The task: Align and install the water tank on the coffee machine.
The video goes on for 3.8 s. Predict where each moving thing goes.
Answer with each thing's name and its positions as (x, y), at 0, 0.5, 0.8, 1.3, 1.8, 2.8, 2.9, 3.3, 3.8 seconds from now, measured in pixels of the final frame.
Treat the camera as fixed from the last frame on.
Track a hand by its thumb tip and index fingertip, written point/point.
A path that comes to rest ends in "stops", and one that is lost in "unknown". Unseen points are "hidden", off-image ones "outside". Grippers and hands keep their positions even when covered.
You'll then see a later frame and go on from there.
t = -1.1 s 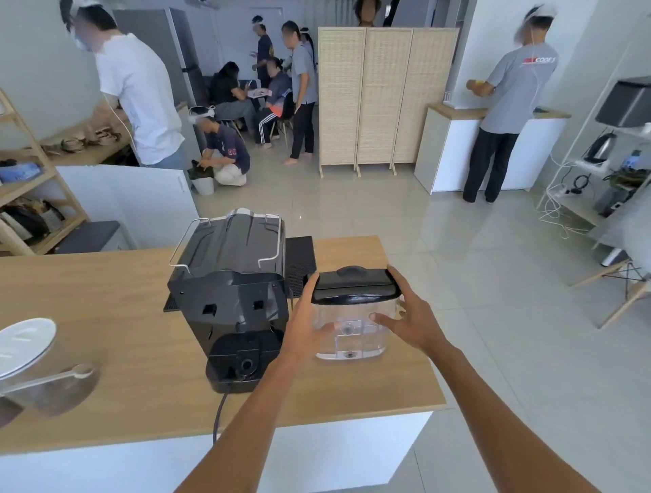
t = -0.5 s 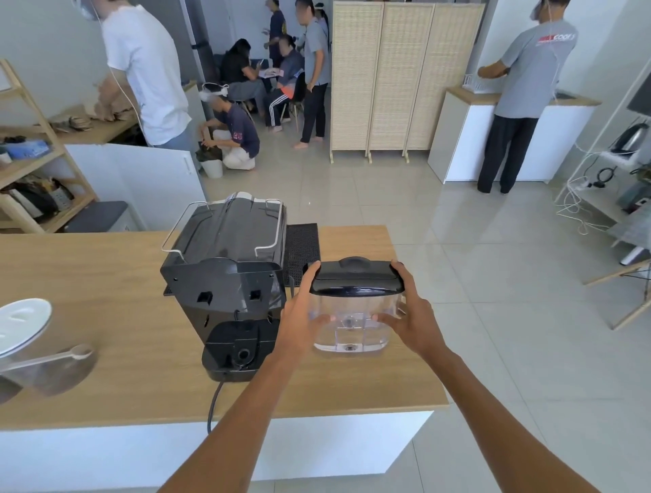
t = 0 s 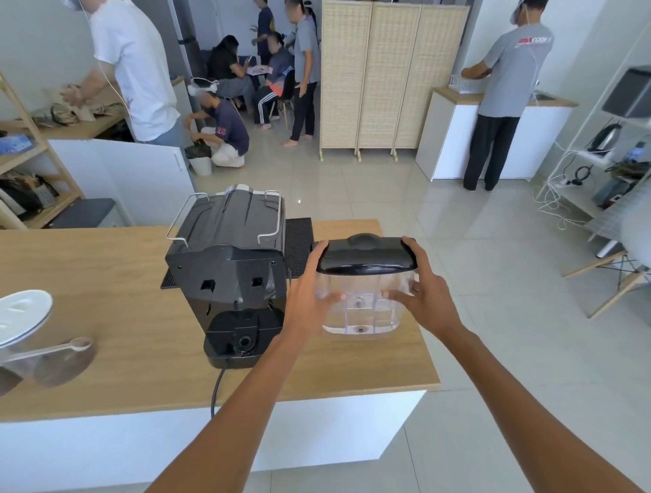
transparent water tank with black lid: (363, 287) (326, 295) (263, 305) (217, 306) (218, 302) (222, 309) stops
left hand: (347, 292)/(325, 238) (305, 297)/(276, 235) (244, 308)/(210, 241) (200, 310)/(164, 246) (202, 306)/(171, 243) (204, 311)/(175, 256) (203, 313)/(174, 256) (201, 314)/(165, 252) (189, 322)/(156, 276)
right hand: (384, 290)/(405, 238) (352, 299)/(374, 235) (290, 306)/(313, 240) (245, 306)/(266, 243) (246, 302)/(270, 242) (239, 306)/(271, 251) (239, 307)/(271, 251) (240, 308)/(278, 249) (251, 310)/(298, 264)

